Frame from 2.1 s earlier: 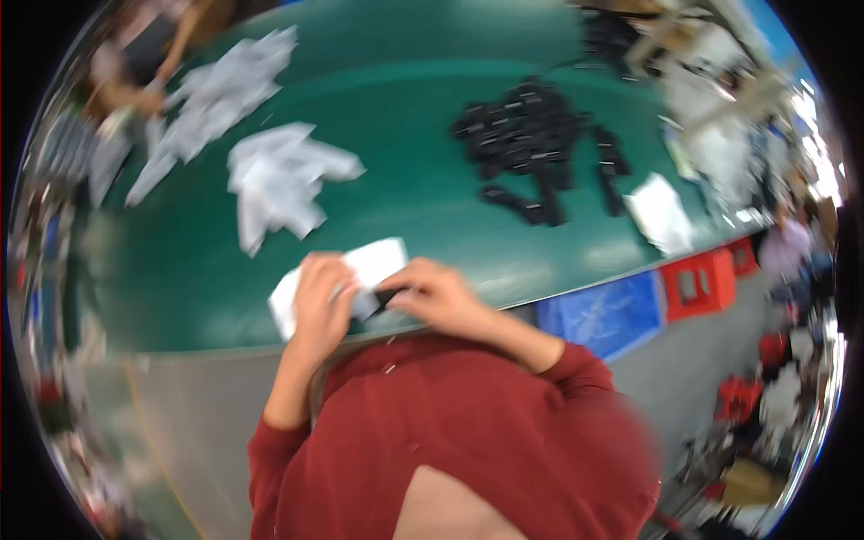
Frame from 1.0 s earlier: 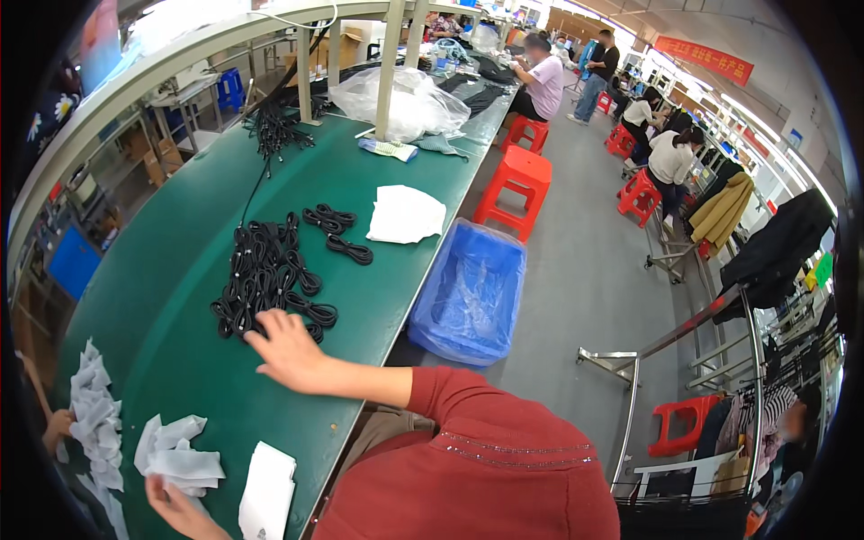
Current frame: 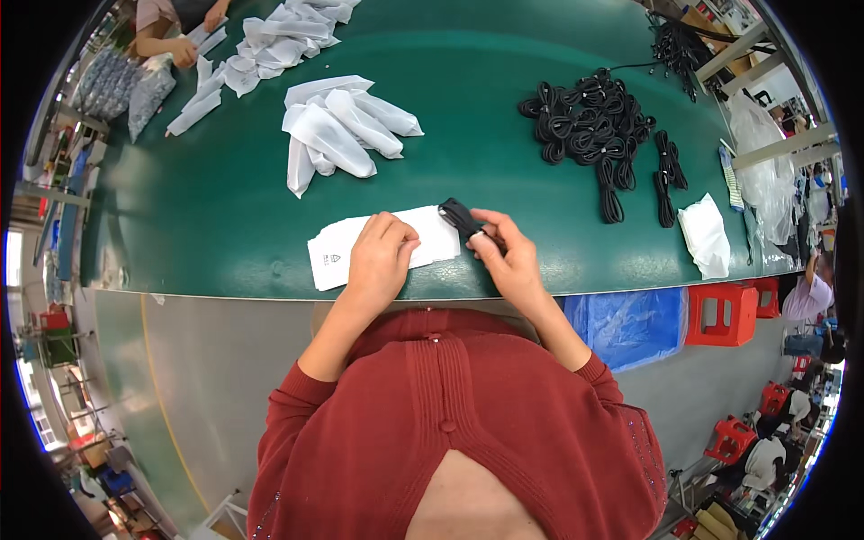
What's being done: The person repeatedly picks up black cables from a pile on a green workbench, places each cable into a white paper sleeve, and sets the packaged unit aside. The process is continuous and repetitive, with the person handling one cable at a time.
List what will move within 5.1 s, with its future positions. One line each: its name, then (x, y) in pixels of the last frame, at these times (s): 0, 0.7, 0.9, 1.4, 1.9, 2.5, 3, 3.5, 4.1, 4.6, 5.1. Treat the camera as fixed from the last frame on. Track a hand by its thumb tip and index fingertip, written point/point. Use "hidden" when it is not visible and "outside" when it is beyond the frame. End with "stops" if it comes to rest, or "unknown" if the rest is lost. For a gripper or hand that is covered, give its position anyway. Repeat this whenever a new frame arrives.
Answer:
coiled black cable: (468, 225) (457, 262) (449, 248) hidden hidden hidden hidden hidden hidden hidden hidden
coiled black cable: (609, 194) (609, 194) (609, 194) (609, 194) (596, 200) (457, 246) (454, 252) (377, 170) (395, 157) hidden hidden
coiled black cable: (676, 166) (676, 166) (676, 166) (676, 166) (676, 166) (676, 166) (676, 166) (676, 166) (676, 166) (676, 166) (659, 153)
coiled black cable: (664, 200) (664, 200) (664, 200) (664, 200) (664, 200) (664, 200) (664, 200) (664, 200) (639, 199) (612, 206) (612, 206)
white sleeve: (385, 243) (382, 226) (400, 250) (421, 213) (317, 150) (317, 150) (317, 150) hidden hidden hidden hidden
white sleeve: hidden hidden hidden hidden (393, 241) (384, 243) (386, 240) (374, 139) (402, 181) (400, 152) (355, 121)
left hand: (414, 243)/(408, 236) (420, 252)/(417, 248) (414, 238)/(408, 233) (411, 190)/(408, 194) (403, 235)/(402, 221) (408, 241)/(404, 238) (417, 246)/(413, 241) (347, 146)/(349, 153) (369, 121)/(375, 127) (368, 106)/(373, 113) (398, 172)/(406, 126)
right hand: (476, 239)/(474, 217) (449, 258)/(445, 244) (446, 257)/(442, 230) (460, 237)/(470, 214) (592, 210)/(603, 198) (480, 259)/(471, 237) (452, 258)/(444, 239) (554, 162)/(564, 142) (613, 156)/(629, 151) (505, 180)/(518, 147) (634, 160)/(648, 159)

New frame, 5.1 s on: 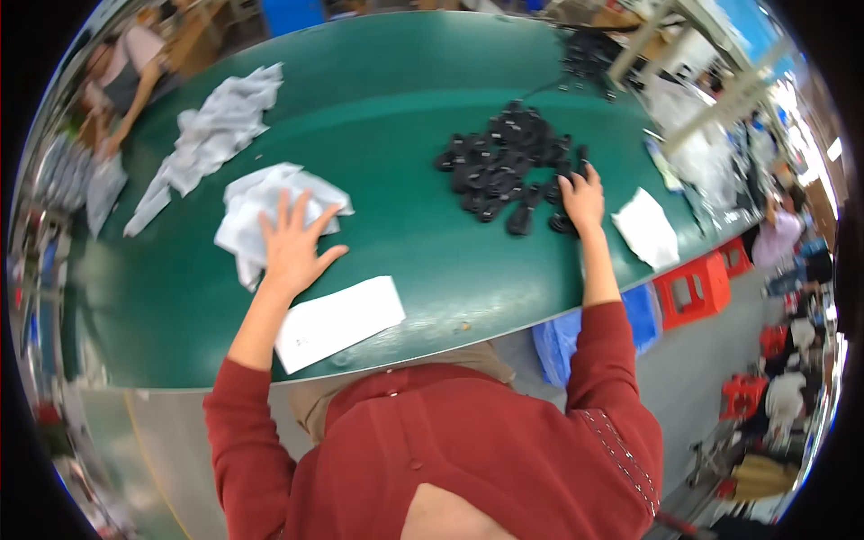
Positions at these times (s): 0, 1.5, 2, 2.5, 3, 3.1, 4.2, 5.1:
coiled black cable: (582, 165) (401, 303) (407, 319) hidden hidden hidden hidden hidden
coiled black cable: (563, 224) (563, 224) (563, 224) (563, 224) (533, 222) (482, 246) (430, 283) (411, 282)
white sleeve: (340, 323) (341, 320) (345, 318) (299, 244) (277, 196) stops
left hand: (338, 250)/(336, 205) (362, 309)/(358, 306) (371, 321)/(370, 318) (250, 224)/(252, 215) (374, 320)/(369, 313) (370, 320)/(365, 315) (354, 319)/(352, 318) (349, 314)/(345, 315)
right hand: (560, 179)/(574, 173) (428, 309)/(416, 293) (410, 317)/(401, 306) (454, 251)/(451, 226) (525, 237)/(526, 219) (480, 258)/(476, 235) (425, 294)/(426, 271) (424, 302)/(419, 277)

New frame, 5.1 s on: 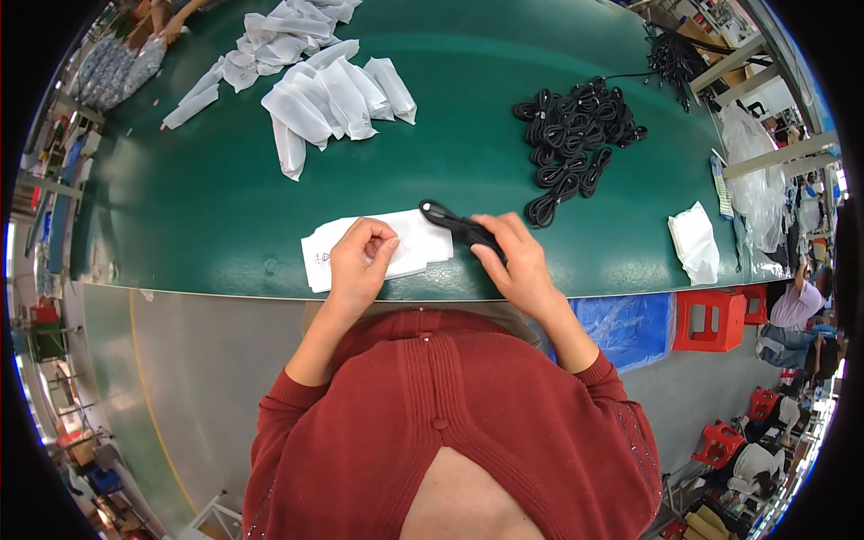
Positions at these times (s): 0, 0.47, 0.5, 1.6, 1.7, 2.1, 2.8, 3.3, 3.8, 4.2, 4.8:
coiled black cable: (459, 225) (451, 269) (452, 269) hidden hidden hidden hidden hidden hidden hidden hidden
coiled black cable: (547, 205) (547, 205) (547, 205) (552, 217) (561, 212) (501, 224) (458, 263) (394, 200) hidden hidden hidden
coiled black cable: hidden hidden hidden hidden hidden hidden hidden hidden (612, 175) (591, 165) (560, 183)
coiled black cable: hidden hidden hidden hidden hidden hidden hidden hidden (552, 168) (552, 168) (512, 172)
white sleeve: (378, 247) (382, 236) (385, 235) (357, 125) (360, 129) (360, 129) (360, 129) hidden hidden hidden hidden
white sleeve: hidden hidden hidden (388, 245) (388, 245) (380, 245) (380, 247) (392, 191) (362, 119) stops
left hand: (394, 240)/(389, 240) (407, 257)/(404, 254) (409, 260)/(406, 256) (380, 196)/(378, 180) (409, 251)/(401, 233) (409, 246)/(405, 243) (414, 258)/(412, 255) (355, 174)/(358, 170) (308, 82)/(315, 76) (370, 279)/(387, 209) (373, 240)/(374, 219)
right hand: (478, 245)/(481, 218) (465, 271)/(458, 274) (464, 273)/(457, 278) (537, 222)/(558, 204) (552, 220)/(569, 201) (531, 235)/(517, 211) (468, 263)/(451, 248) (434, 232)/(436, 193) (465, 184)/(480, 157) (541, 181)/(567, 171) (551, 192)/(565, 184)

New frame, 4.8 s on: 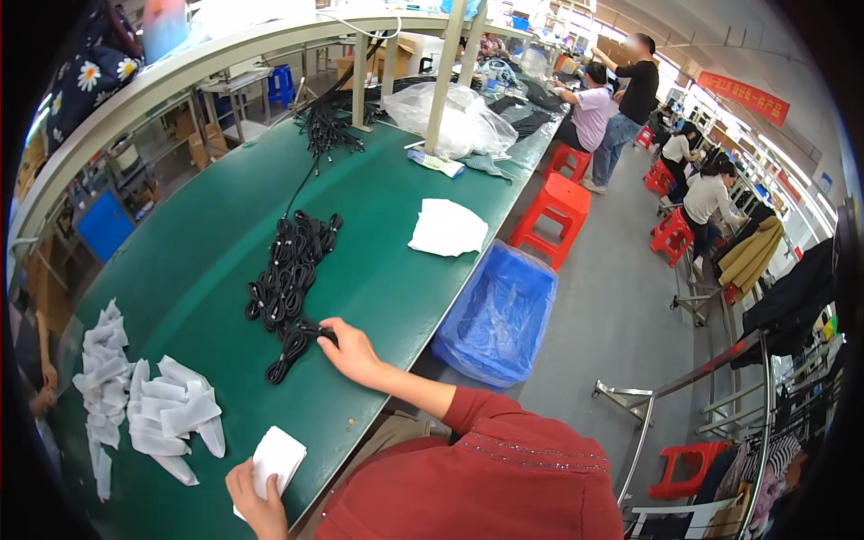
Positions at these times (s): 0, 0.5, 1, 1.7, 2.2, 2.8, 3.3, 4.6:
coiled black cable: (313, 332) (283, 394) (285, 420) (287, 430) (301, 444) (224, 452) (218, 430) hidden
coiled black cable: (286, 358) (262, 390) stops
white sleeve: (270, 468) (270, 474) (271, 477) (271, 480) (262, 472) (239, 467) (252, 445) (201, 435)
left hand: (270, 479)/(255, 468) (283, 470)/(277, 470) (273, 469)/(270, 472) (279, 465)/(275, 467) (288, 468)/(282, 467) (223, 455)/(225, 456) (212, 422)/(220, 416) (159, 412)/(144, 410)
right hand: (322, 337)/(325, 321) (296, 403)/(285, 383) (299, 422)/(283, 409) (309, 425)/(289, 415) (308, 436)/(300, 431) (279, 431)/(254, 414) (253, 432)/(238, 415) (261, 374)/(248, 357)

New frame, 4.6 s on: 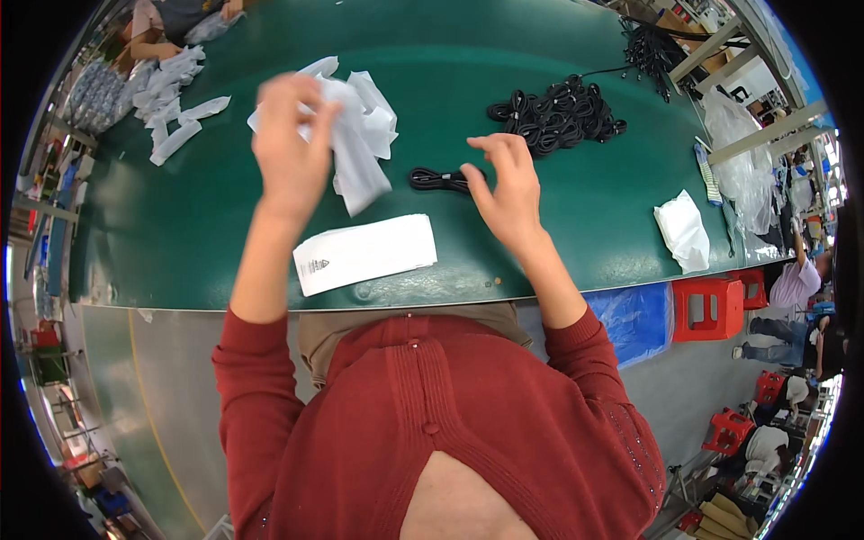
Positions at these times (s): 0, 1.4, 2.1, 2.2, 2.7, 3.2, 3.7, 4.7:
coiled black cable: (445, 180) (441, 257) hidden hidden hidden hidden hidden hidden
coiled black cable: hidden hidden hidden hidden hidden hidden (515, 178) (472, 180)
white sleeve: (354, 159) (302, 155) hidden hidden hidden hidden hidden hidden
white sleeve: (366, 252) (384, 259) (309, 122) (320, 137) stops
left hand: (335, 103)/(320, 88) (400, 250)/(396, 244) (252, 121)/(253, 98) (271, 134)/(266, 111) (336, 209)/(330, 189) (321, 218)/(320, 193) (308, 238)/(322, 227) (352, 235)/(349, 236)
right hand: (470, 167)/(478, 143) (441, 266)/(436, 247) (450, 162)/(465, 129) (476, 142)/(500, 114) (479, 174)/(496, 155) (489, 183)/(504, 168) (514, 193)/(523, 173) (478, 182)/(481, 174)

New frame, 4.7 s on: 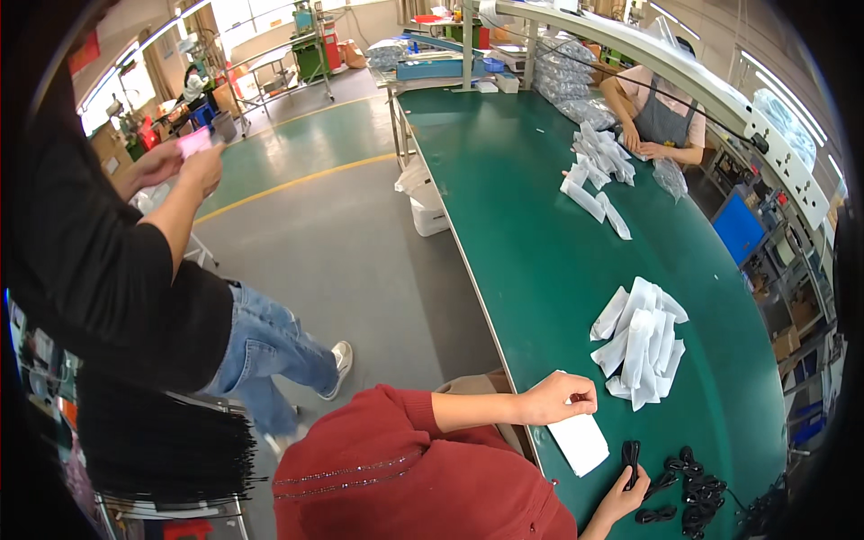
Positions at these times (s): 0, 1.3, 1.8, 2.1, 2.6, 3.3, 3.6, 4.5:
left hand: (591, 410)/(587, 407) (333, 160)/outside (570, 398)/(608, 355) (577, 423)/(611, 382) (578, 439)/(614, 401) (576, 440)/(614, 406) (577, 442)/(612, 408) (577, 452)/(612, 418)

